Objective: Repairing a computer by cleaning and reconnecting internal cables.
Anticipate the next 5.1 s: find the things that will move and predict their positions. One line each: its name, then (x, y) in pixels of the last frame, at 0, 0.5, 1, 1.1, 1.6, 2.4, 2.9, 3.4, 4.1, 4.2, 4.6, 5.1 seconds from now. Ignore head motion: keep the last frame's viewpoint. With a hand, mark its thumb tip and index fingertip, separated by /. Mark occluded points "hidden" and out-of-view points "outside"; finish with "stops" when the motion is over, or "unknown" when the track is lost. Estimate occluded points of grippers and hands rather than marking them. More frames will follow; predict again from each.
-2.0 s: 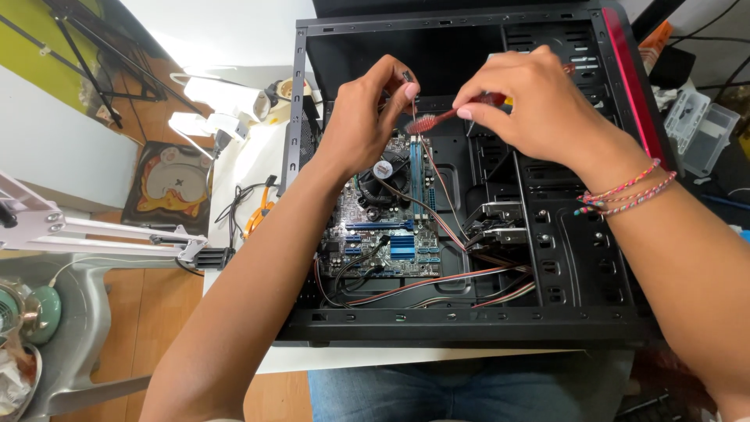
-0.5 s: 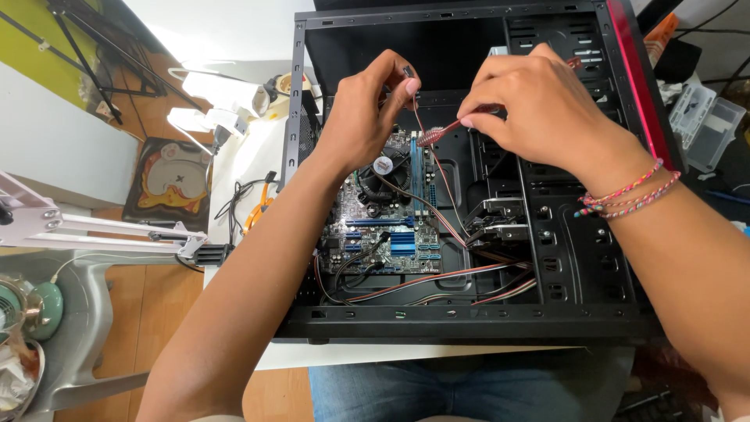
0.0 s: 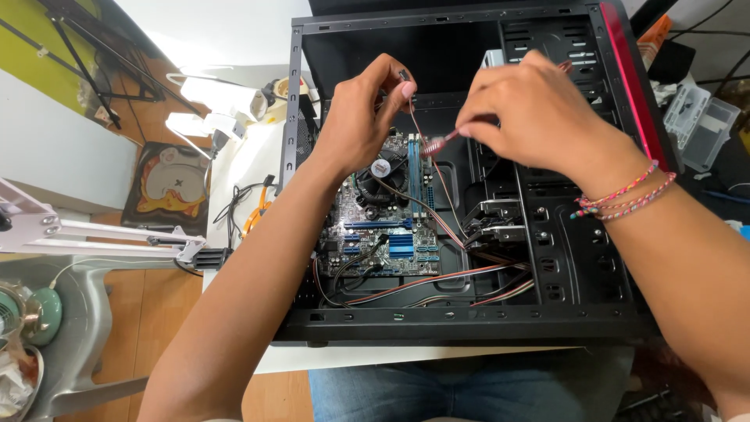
red toothbrush: (490, 114) (485, 139) (480, 144) (483, 150) (481, 163) (550, 47) (477, 82) (471, 92) (443, 157) (419, 192) (409, 208) (480, 111)
front-panel wire bundle with black connectors: (408, 89) (409, 87) (408, 88) (407, 88) (407, 88) (413, 92) (422, 96) (422, 108) (405, 90) (405, 88) (409, 91) (406, 129)
left hand: (413, 83)/(405, 84) (411, 82)/(403, 83) (411, 83)/(401, 83) (410, 82)/(402, 83) (410, 82)/(400, 84) (416, 89)/(406, 94) (428, 95)/(422, 97) (436, 117)/(427, 111) (394, 87)/(405, 82) (395, 88)/(404, 82) (401, 93)/(408, 81) (417, 142)/(418, 143)
right hand: (466, 133)/(468, 128) (472, 158)/(474, 155) (472, 157)/(472, 154) (472, 168)/(472, 164) (475, 178)/(474, 172) (547, 51)/(538, 37) (447, 106)/(460, 75) (432, 102)/(445, 89) (412, 180)/(405, 161) (401, 212)/(387, 198) (394, 224)/(387, 214) (439, 140)/(435, 124)

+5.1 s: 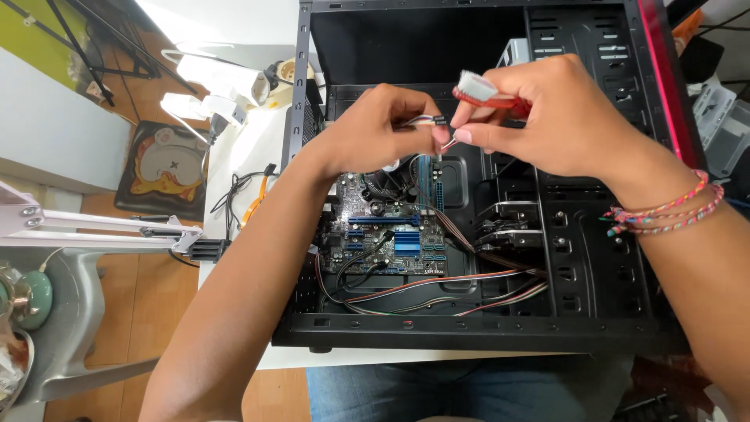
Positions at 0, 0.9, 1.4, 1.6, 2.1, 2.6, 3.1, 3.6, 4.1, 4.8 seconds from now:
red toothbrush: (513, 105) (596, 60) (619, 81) (631, 91) stops
yellow-handled cleaning brush: (562, 104) (562, 104) (562, 104) (552, 98) (534, 86) (509, 89) (507, 98) (506, 107) (510, 104) (522, 97)
front-panel wire bundle with black connectors: (429, 122) (437, 124) (432, 123) (431, 124) (432, 116) (427, 105) (430, 109) (425, 110) (424, 116) (432, 119)
left hand: (439, 136)/(439, 137) (453, 146)/(443, 143) (449, 148)/(440, 143) (447, 148)/(437, 142) (448, 136)/(438, 138) (442, 126)/(431, 127) (444, 125)/(429, 129) (443, 128)/(424, 133) (436, 133)/(419, 126) (454, 141)/(452, 125)
right hand: (466, 136)/(462, 118) (573, 61)/(575, 42) (496, 81)/(506, 72) (481, 120)/(474, 104) (528, 90)/(549, 79) (494, 93)/(498, 92) (492, 101)/(493, 93) (488, 116)/(487, 104) (488, 115)/(491, 103) (504, 110)/(513, 100)

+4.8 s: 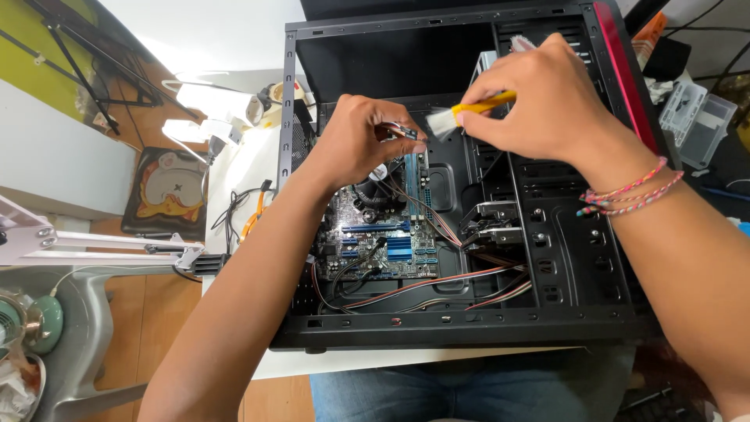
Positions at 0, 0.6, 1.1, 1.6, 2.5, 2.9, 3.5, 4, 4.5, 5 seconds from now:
yellow-handled cleaning brush: (480, 107) (476, 118) (537, 76) (506, 107) (506, 107) (506, 107) (506, 107) hidden hidden hidden
front-panel wire bundle with black connectors: (402, 131) (398, 131) (398, 129) (400, 131) (399, 133) (404, 156) (377, 220) (386, 227) (387, 228) (380, 187)
left hand: (424, 150)/(421, 136) (419, 149)/(417, 135) (422, 147)/(412, 138) (422, 149)/(411, 139) (412, 155)/(410, 139) (398, 176)/(397, 161) (371, 238)/(377, 220) (366, 251)/(365, 236) (375, 239)/(373, 228) (355, 184)/(348, 185)
right hand: (467, 120)/(474, 110) (455, 134)/(459, 121) (531, 71)/(541, 71) (472, 95)/(481, 81) (434, 143)/(434, 135) (419, 171)/(419, 155) (392, 253)/(380, 248) (413, 274)/(378, 265) (410, 273)/(379, 268) (390, 272)/(363, 270)

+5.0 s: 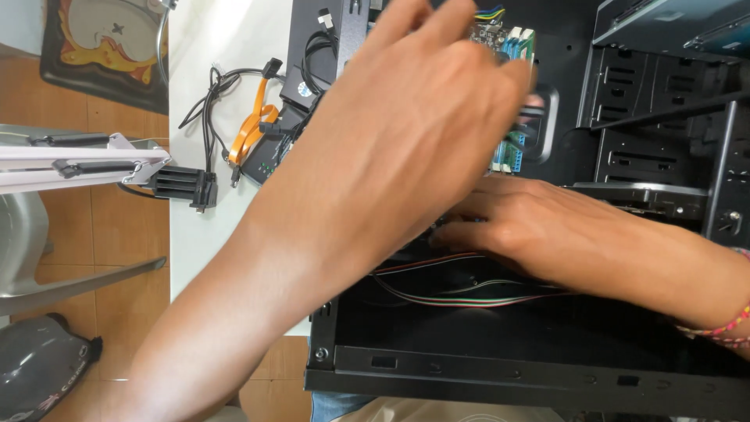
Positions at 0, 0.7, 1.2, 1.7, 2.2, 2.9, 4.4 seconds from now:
front-panel wire bundle with black connectors: (527, 120) (517, 137) (531, 134) (537, 130) (530, 140) (515, 132) (483, 134)
left hand: (507, 116)/(481, 111) (449, 120)/(420, 146) (431, 118)/(413, 140) (435, 111)/(417, 135) (444, 113)/(424, 134) (450, 125)/(423, 138) (455, 116)/(437, 124)
right hand: (482, 253)/(438, 242) (458, 228)/(446, 218) (464, 215)/(460, 224) (439, 203)/(452, 221) (473, 235)/(467, 230) (463, 242)/(442, 213) (478, 220)/(455, 209)

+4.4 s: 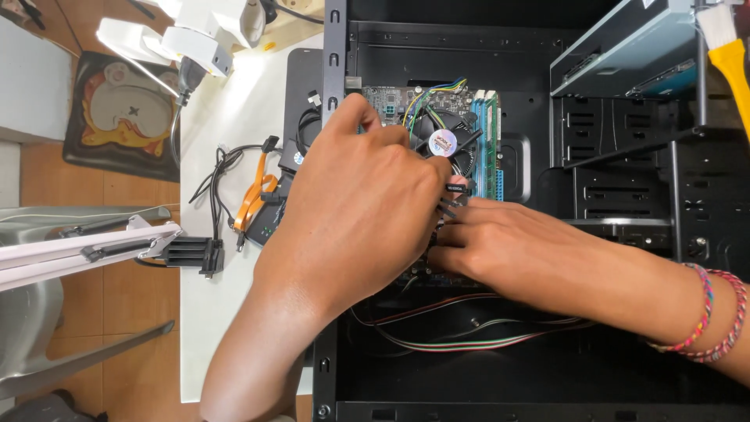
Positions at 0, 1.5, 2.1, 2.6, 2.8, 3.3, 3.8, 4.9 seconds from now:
front-panel wire bundle with black connectors: (452, 198) (466, 190) stops
right hand: (461, 273)/(439, 264) (458, 284)/(447, 276) (454, 285)/(450, 277) (452, 285)/(450, 274) (454, 290)/(448, 277) (453, 303)/(451, 286) (452, 284)/(451, 273) (450, 277)/(430, 264)

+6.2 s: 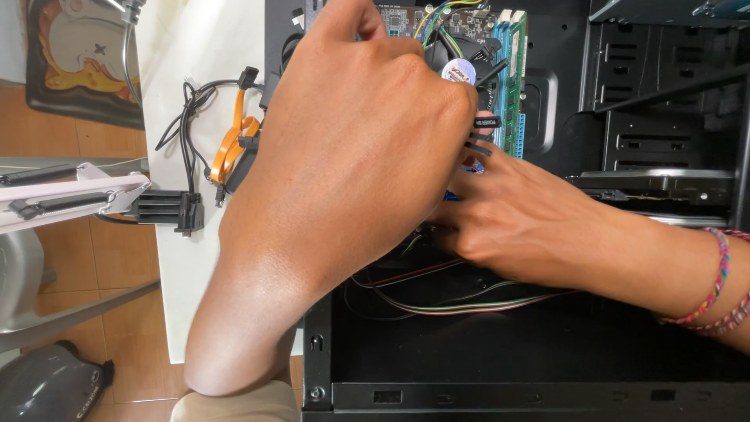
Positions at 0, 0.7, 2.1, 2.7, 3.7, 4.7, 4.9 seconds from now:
front-panel wire bundle with black connectors: (482, 134) (486, 131) (495, 132) (501, 135) (522, 133) (532, 131) (529, 133)
left hand: (435, 126)/(413, 132) (431, 125)/(404, 144) (430, 118)/(402, 142) (439, 122)/(411, 147) (442, 113)/(420, 151) stops
right hand: (470, 242)/(460, 236) (459, 245)/(429, 234) (436, 247)/(432, 232) (441, 243)/(432, 217) (468, 234)/(459, 226) (495, 224)/(484, 221) (491, 227)/(484, 222)

